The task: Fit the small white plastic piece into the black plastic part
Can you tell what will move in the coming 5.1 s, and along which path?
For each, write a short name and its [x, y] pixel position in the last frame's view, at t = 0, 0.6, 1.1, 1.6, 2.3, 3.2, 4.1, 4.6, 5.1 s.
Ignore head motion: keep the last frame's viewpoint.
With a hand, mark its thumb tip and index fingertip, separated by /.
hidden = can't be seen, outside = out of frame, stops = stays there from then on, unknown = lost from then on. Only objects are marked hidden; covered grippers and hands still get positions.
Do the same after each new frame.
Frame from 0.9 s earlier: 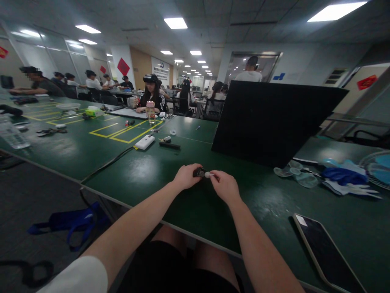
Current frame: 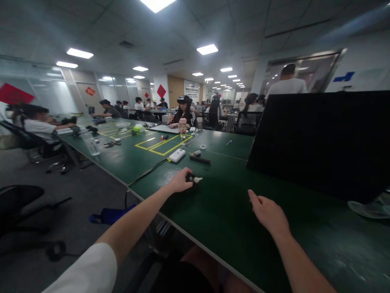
black plastic housing: [190, 177] [162, 168] [217, 180] [227, 185] [230, 188] [236, 199] [234, 198] [172, 169] [163, 166]
white pointed plastic shaft: [197, 180] [182, 180] [212, 197] hidden hidden [257, 192] [245, 201] [178, 173] [179, 182]
small white plastic disc: [204, 187] [174, 178] hidden hidden hidden [238, 200] [237, 201] [200, 187] [171, 177]
left hand: [191, 182]/[193, 172] [165, 171]/[166, 163] [221, 180]/[217, 176] [232, 185]/[228, 181] [229, 193]/[230, 181] [236, 205]/[239, 193] [239, 206]/[237, 194] [173, 176]/[177, 167] [165, 168]/[165, 161]
right hand: [249, 192]/[250, 205] [252, 191]/[249, 203] [223, 209]/[233, 196] [238, 207]/[236, 202] [243, 204]/[245, 206] [253, 193]/[251, 192] [256, 189]/[250, 197] [248, 190]/[245, 200] [246, 192]/[244, 196]

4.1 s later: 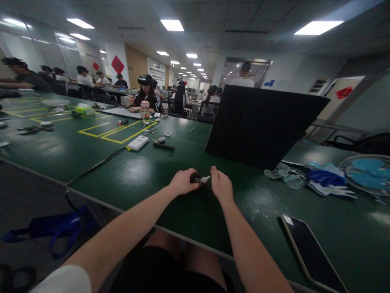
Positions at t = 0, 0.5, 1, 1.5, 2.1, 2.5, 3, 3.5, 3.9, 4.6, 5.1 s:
black plastic housing: [196, 178] [133, 157] [121, 154] [190, 166] [187, 164] [190, 168] [193, 171] [198, 177] [199, 178] [196, 176] [195, 174]
white pointed plastic shaft: [205, 179] [141, 160] [142, 170] [175, 174] [216, 179] hidden hidden hidden [213, 179] [209, 175] [204, 176]
small white plastic disc: [198, 180] [165, 172] [133, 165] [133, 165] [133, 165] [198, 187] [206, 176] [203, 177] [201, 179] [196, 176] [197, 175]
left hand: [200, 184]/[198, 174] [134, 164]/[139, 154] [124, 156]/[124, 148] [193, 169]/[189, 163] [192, 163]/[187, 160] [193, 173]/[192, 162] [193, 175]/[195, 164] [200, 184]/[202, 172] [200, 183]/[201, 172] [197, 178]/[196, 169] [198, 180]/[197, 170]
right hand: [213, 168]/[208, 176] [207, 169]/[205, 179] [206, 172]/[204, 175] [192, 193]/[196, 180] [218, 167]/[214, 172] [197, 191]/[200, 185] [208, 176]/[206, 180] [206, 177]/[207, 176] [214, 171]/[211, 169] [209, 179]/[208, 176] [205, 176]/[205, 177]

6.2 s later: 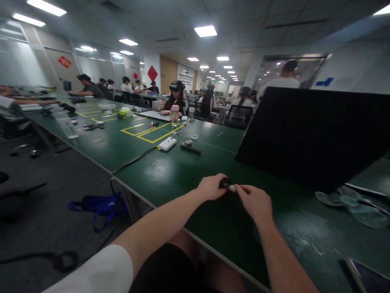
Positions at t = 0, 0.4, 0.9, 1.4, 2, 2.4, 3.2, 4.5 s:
black plastic housing: [224, 184] [211, 177] [168, 161] [181, 161] [222, 177] [215, 178] [218, 181] [219, 180]
white pointed plastic shaft: [233, 188] [220, 180] [171, 170] [181, 171] hidden hidden hidden [238, 196]
small white plastic disc: [226, 185] hidden hidden hidden hidden [235, 196] [227, 184] [218, 181]
left hand: [226, 190]/[226, 178] [212, 182]/[211, 171] [163, 168]/[174, 164] [182, 161]/[182, 155] [224, 179]/[222, 172] [215, 183]/[217, 171] [218, 188]/[222, 177] [218, 185]/[219, 174]
right hand: [236, 187]/[237, 190] [244, 180]/[242, 193] [240, 182]/[237, 194] [234, 185]/[232, 195] [229, 195]/[226, 192] [234, 198]/[232, 192] [231, 188]/[228, 183] [238, 195]/[241, 191]

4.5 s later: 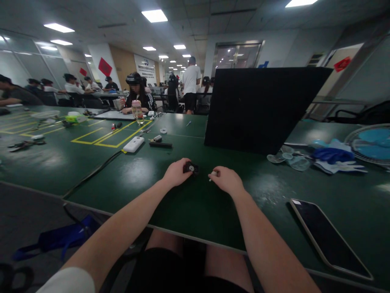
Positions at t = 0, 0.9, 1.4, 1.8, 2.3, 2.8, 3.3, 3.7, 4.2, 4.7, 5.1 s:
black plastic housing: [191, 168] [190, 168] [190, 169] [191, 170] [151, 162] [125, 159] [189, 163] [189, 162] [190, 159] [194, 169] [197, 172]
white pointed plastic shaft: [211, 177] [202, 171] [200, 171] [201, 174] [159, 162] [147, 169] [187, 180] [204, 178] hidden hidden hidden
small white plastic disc: [191, 168] [192, 169] [193, 170] [194, 172] [168, 171] [140, 169] [140, 169] [140, 169] [195, 177] [203, 168] [201, 169]
left hand: [190, 172]/[190, 162] [192, 173]/[191, 163] [193, 175]/[194, 164] [194, 176]/[196, 165] [153, 167]/[155, 156] [129, 161]/[127, 152] [189, 164]/[186, 157] [190, 159]/[187, 156] [190, 163]/[189, 153] [194, 173]/[196, 163] [200, 178]/[201, 168]
right hand: [210, 176]/[213, 172] [205, 170]/[203, 169] [204, 170]/[202, 171] [204, 164]/[208, 180] [208, 163]/[210, 178] [204, 169]/[208, 180] [191, 186]/[199, 177] [201, 180]/[202, 177] [195, 179]/[198, 175] [205, 169]/[203, 172] [203, 171]/[205, 171]

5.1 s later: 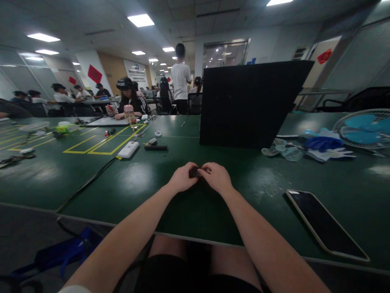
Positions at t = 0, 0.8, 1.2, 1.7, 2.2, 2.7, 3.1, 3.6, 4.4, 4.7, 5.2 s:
black plastic housing: [194, 172] [193, 170] [192, 171] [143, 167] [103, 168] [150, 164] [197, 168] [183, 167] [189, 174] [189, 173] [186, 169]
white pointed plastic shaft: hidden [204, 168] [200, 171] [153, 168] [123, 177] [148, 174] hidden hidden [197, 186] [196, 195] [198, 173]
small white plastic disc: [198, 169] [195, 172] [195, 171] [154, 172] [113, 174] [146, 174] [170, 175] [200, 176] [193, 173] [190, 173] [188, 170]
left hand: [197, 178]/[198, 168] [195, 176]/[194, 166] [195, 177]/[195, 166] [146, 174]/[146, 163] [105, 178]/[112, 167] [152, 160]/[148, 157] [198, 160]/[195, 161] [187, 171]/[184, 161] [194, 179]/[193, 167] [191, 178]/[190, 166] [188, 175]/[188, 164]
right hand: [200, 170]/[201, 170] [206, 161]/[203, 167] [201, 170]/[199, 173] [198, 168]/[200, 164] [196, 173]/[197, 177] [190, 188]/[194, 175] [198, 181]/[201, 176] [200, 176]/[202, 173] [198, 167]/[200, 167] [191, 189]/[196, 183] [196, 177]/[197, 176]

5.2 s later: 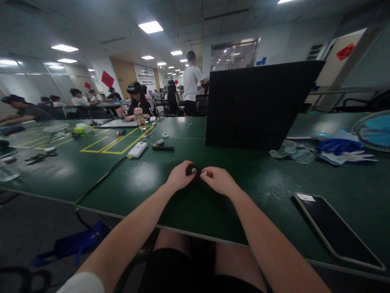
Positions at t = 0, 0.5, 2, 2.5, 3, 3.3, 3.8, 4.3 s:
black plastic housing: [192, 169] [194, 172] [141, 169] [112, 162] [166, 163] [213, 166] [179, 161] [189, 166]
white pointed plastic shaft: [204, 173] [204, 170] [150, 167] [130, 182] [165, 178] [184, 175] [214, 172] hidden
small white plastic disc: [194, 170] [195, 172] hidden [129, 174] [156, 186] [202, 189] [201, 188] [204, 182]
left hand: [193, 175]/[193, 164] [197, 178]/[196, 168] [145, 172]/[144, 162] [115, 166]/[115, 156] [170, 167]/[167, 158] [215, 169]/[209, 161] [183, 160]/[179, 155] [187, 170]/[187, 159]
right hand: [202, 177]/[202, 176] [204, 170]/[203, 170] [204, 166]/[203, 169] [202, 170]/[205, 178] [204, 167]/[206, 176] [219, 160]/[217, 172] [210, 175]/[208, 171] [202, 183]/[203, 182]

